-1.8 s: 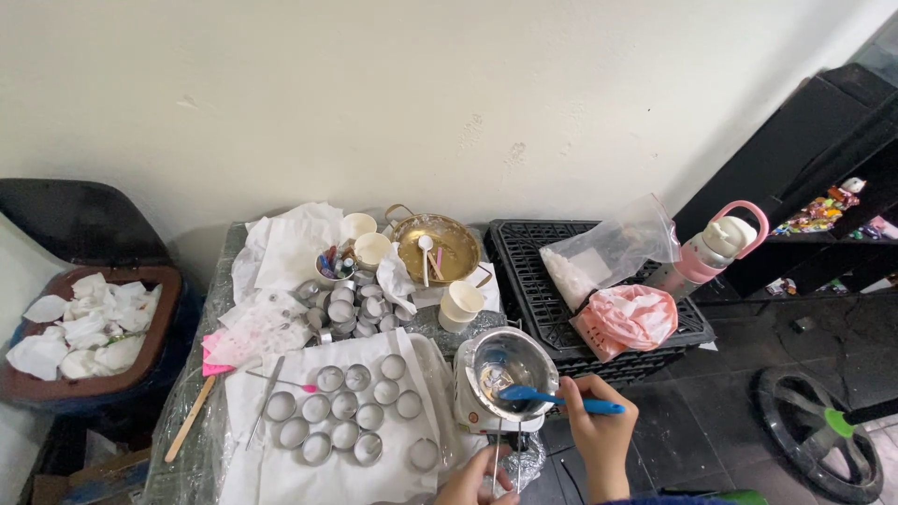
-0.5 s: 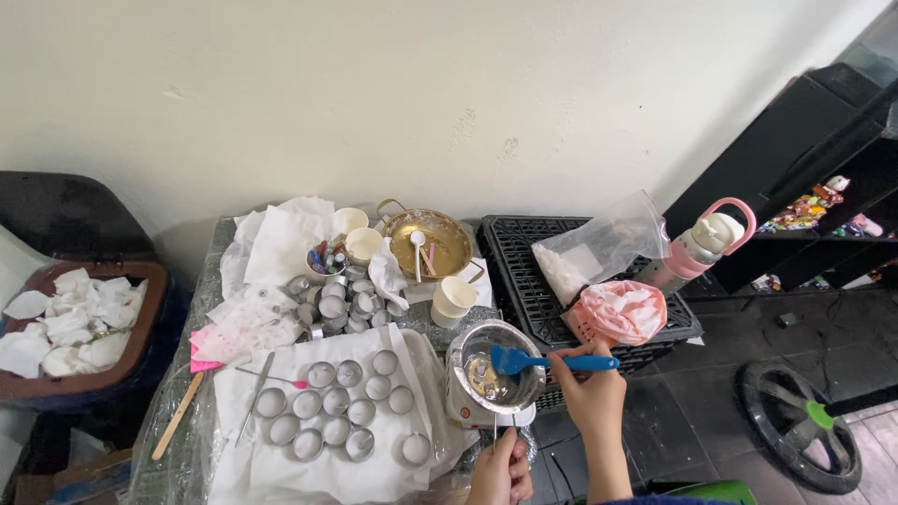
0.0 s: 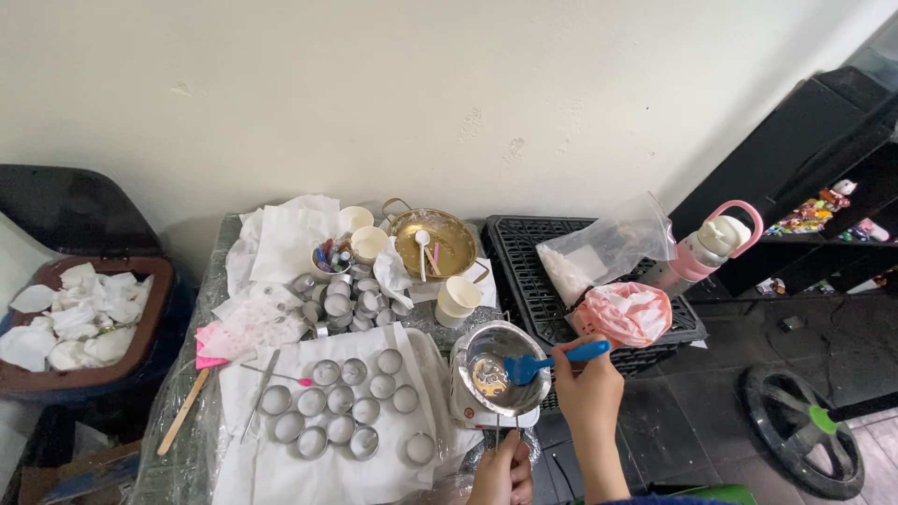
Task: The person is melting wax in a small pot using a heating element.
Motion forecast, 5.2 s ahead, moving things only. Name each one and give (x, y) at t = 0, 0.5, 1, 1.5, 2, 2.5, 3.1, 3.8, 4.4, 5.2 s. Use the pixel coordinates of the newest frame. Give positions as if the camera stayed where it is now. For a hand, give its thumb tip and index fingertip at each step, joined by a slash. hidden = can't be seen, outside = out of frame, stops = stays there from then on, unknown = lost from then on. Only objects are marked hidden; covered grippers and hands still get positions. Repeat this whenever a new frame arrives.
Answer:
blue silicone spatula: (556, 359) (516, 341) (548, 387) (543, 390) (548, 389) (544, 390) (551, 402) (542, 392) (550, 394) (549, 388)
left hand: (514, 430)/(516, 458) (505, 434)/(494, 462) (504, 432)/(496, 454) (502, 434)/(493, 453) (470, 412)/(499, 444) (471, 417)/(493, 444) (465, 410)/(488, 438) (464, 442)/(464, 391) stops
right hand: (554, 350)/(570, 351) (514, 334)/(521, 329) (550, 377)/(550, 383) (549, 394)/(547, 400) (561, 398)/(559, 388) (557, 392)/(564, 387) (553, 391)/(558, 390) (550, 390)/(551, 391) (555, 384)/(553, 388) (554, 376)/(552, 381)

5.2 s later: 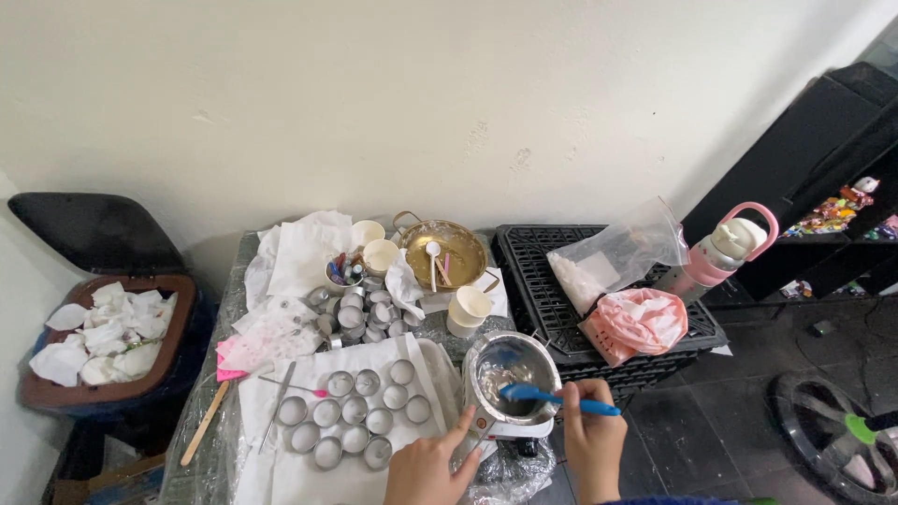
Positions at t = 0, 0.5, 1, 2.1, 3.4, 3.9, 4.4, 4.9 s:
blue silicone spatula: (560, 401) (553, 393) (549, 389) (551, 368) (536, 361) (572, 378) (580, 383) (574, 379)
left hand: (476, 455)/(472, 406) (478, 456)/(473, 407) (477, 456)/(472, 408) (471, 466)/(468, 407) (475, 456)/(467, 402) (495, 450)/(501, 454) (538, 451)/(540, 469) (532, 448)/(538, 470)
right hand: (564, 389)/(563, 395) (560, 386)/(558, 391) (561, 381)/(560, 388) (555, 369)/(561, 365) (542, 356)/(545, 350) (576, 375)/(582, 370) (578, 372)/(590, 364) (568, 378)/(591, 369)

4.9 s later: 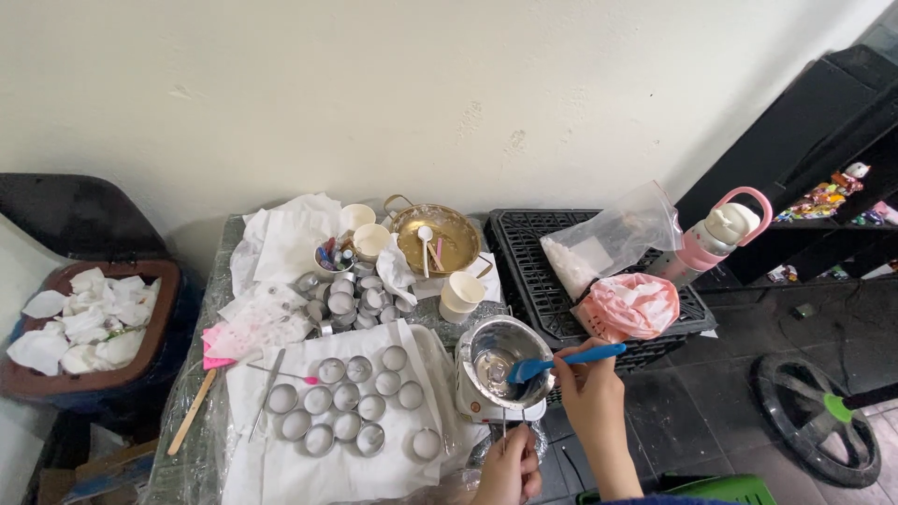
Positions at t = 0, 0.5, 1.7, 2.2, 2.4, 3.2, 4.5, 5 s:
blue silicone spatula: (565, 361) (553, 345) (550, 376) (564, 375) (557, 381) (545, 374) (544, 363) (560, 364)
left hand: (523, 428)/(529, 450) (522, 432)/(525, 457) (471, 439)/(463, 393) stops
right hand: (560, 360)/(582, 351) (553, 345)/(567, 334) (567, 366)/(556, 378) (572, 360)/(560, 377) (565, 364)/(556, 379) (558, 355)/(546, 371) (555, 342)/(542, 363) (563, 343)/(549, 364)

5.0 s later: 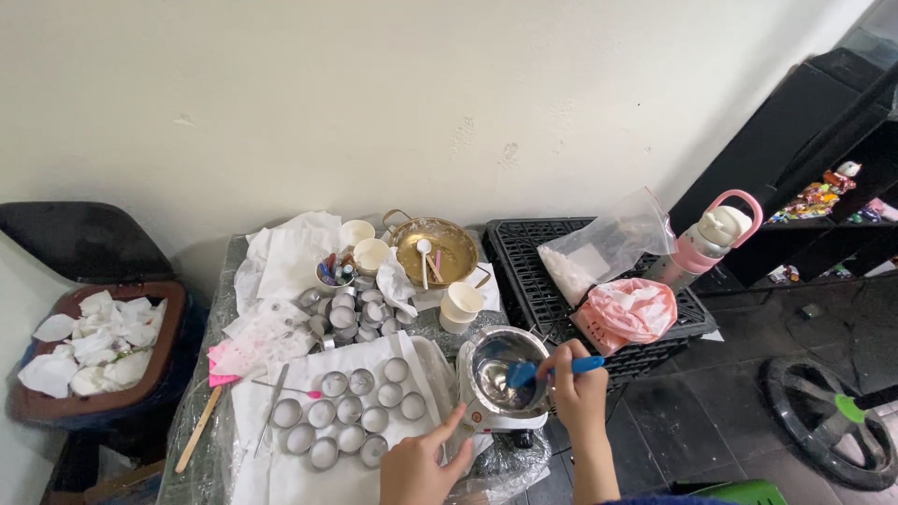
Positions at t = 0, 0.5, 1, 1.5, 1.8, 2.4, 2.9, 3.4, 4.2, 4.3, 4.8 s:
blue silicone spatula: (556, 369) (556, 375) (547, 380) (550, 367) (549, 368) (565, 382) (536, 393) (549, 400) (539, 387) (553, 398) (548, 386)
left hand: (469, 444)/(463, 402) (468, 444)/(463, 402) (467, 443)/(463, 401) (467, 444)/(463, 401) (466, 445)/(463, 402) (463, 452)/(461, 406) (469, 461)/(466, 409) stops
right hand: (558, 348)/(545, 370) (562, 348)/(552, 371) (561, 352)/(553, 374) (559, 343)/(551, 366) (557, 346)/(548, 367) (571, 371)/(561, 379) (535, 392)/(538, 391) (545, 387)/(547, 388) (536, 384)/(542, 382) (548, 384)/(551, 386) (546, 379)/(547, 383)

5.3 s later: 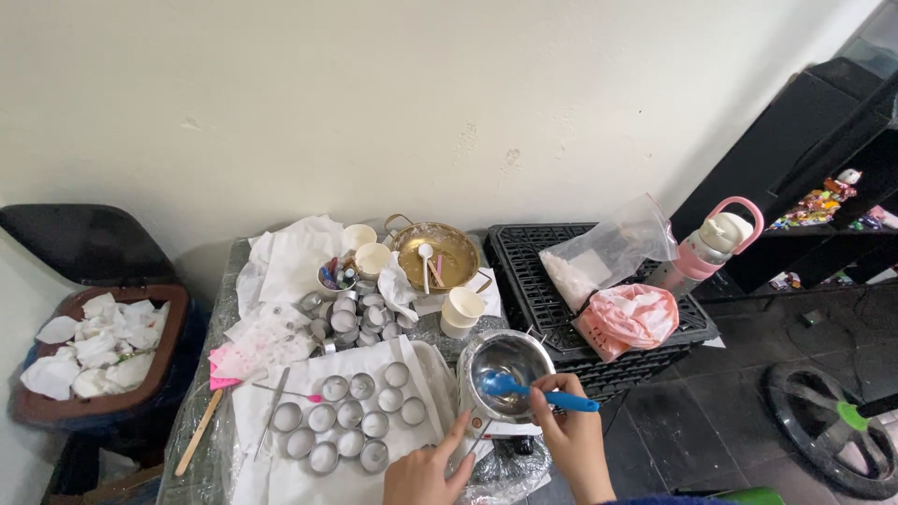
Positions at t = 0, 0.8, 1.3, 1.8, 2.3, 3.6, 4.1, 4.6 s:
blue silicone spatula: (542, 394) (552, 388) (537, 383) (542, 382) (543, 388) (551, 396) (575, 398) (559, 413)
left hand: (470, 461)/(468, 409) (472, 454)/(468, 404) (472, 455)/(468, 405) (472, 455)/(469, 405) (471, 456)/(465, 407) (469, 457)/(464, 407) (470, 451)/(456, 419) (474, 432)/(485, 445)
right hand: (541, 389)/(546, 391) (551, 386)/(556, 385) (541, 381)/(548, 383) (547, 377)/(556, 381) (549, 374)/(556, 377) (555, 382)/(562, 386) (583, 400)/(595, 398) (576, 403)/(569, 403)

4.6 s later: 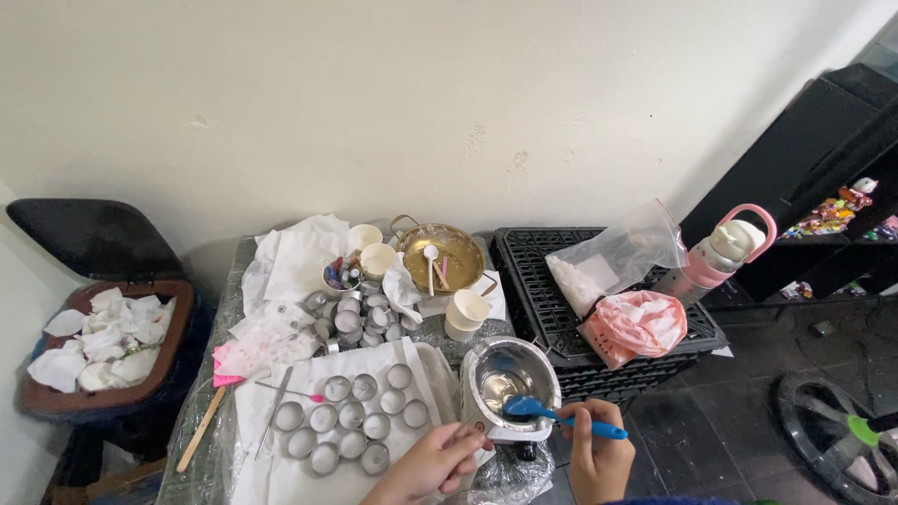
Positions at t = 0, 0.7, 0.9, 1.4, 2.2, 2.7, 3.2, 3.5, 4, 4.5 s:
blue silicone spatula: (564, 418) (474, 424) (453, 404) (476, 397) (561, 405) (556, 397) (554, 393) (550, 378) (558, 369) (546, 349)
small steel melting pot with wire handle: (512, 383) (410, 384) (397, 392) (403, 394) (496, 379) (496, 377) (499, 381) (499, 382) (506, 382) (515, 380)
left hand: (478, 435)/(489, 448) (400, 485)/(395, 481) (380, 489)/(377, 487) (388, 488)/(387, 487) (502, 473)/(503, 467) (524, 442)/(528, 454) (545, 436)/(544, 454) (545, 436)/(545, 452) (552, 440)/(538, 457) (554, 442)/(541, 457)
right hand: (581, 409)/(574, 409) (487, 429)/(487, 420) (466, 414)/(465, 402) (485, 403)/(483, 398) (567, 397)/(573, 398) (560, 389)/(570, 389) (551, 388)/(566, 386) (548, 374)/(564, 369) (557, 361)/(574, 357) (550, 342)/(559, 331)

